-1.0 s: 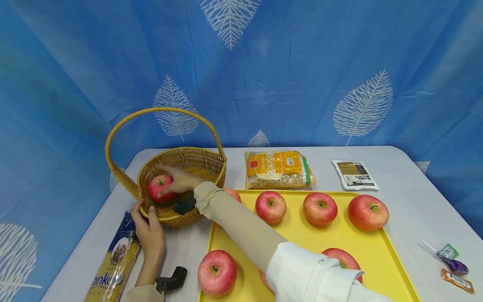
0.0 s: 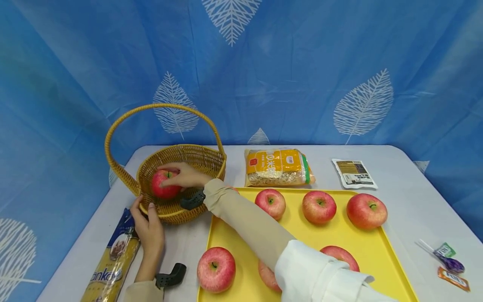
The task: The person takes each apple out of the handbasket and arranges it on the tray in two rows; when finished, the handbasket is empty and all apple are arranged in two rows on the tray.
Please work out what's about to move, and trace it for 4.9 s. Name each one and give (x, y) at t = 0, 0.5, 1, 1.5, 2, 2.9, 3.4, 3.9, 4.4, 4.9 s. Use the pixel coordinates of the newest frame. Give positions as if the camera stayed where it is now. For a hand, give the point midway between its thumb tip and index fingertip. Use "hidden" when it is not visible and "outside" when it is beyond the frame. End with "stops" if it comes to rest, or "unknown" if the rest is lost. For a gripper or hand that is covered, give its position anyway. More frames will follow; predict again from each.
large red apple: (165, 185) (172, 174) (195, 175) (236, 187) (311, 210) (410, 269) (405, 274) (403, 274) stops
right hand: (159, 177) (166, 168) (188, 171) (228, 185) (298, 207) (397, 265) (392, 269) (393, 265) (406, 236) (341, 193)

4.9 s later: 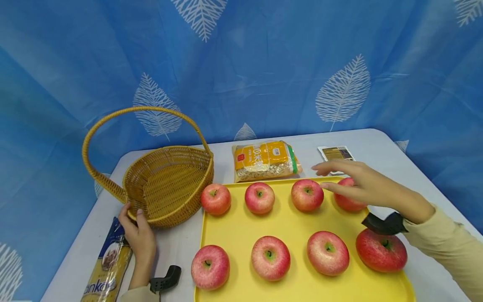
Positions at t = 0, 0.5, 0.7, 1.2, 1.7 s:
right hand: (322, 180) (243, 177) (225, 184) (213, 199) (213, 206)

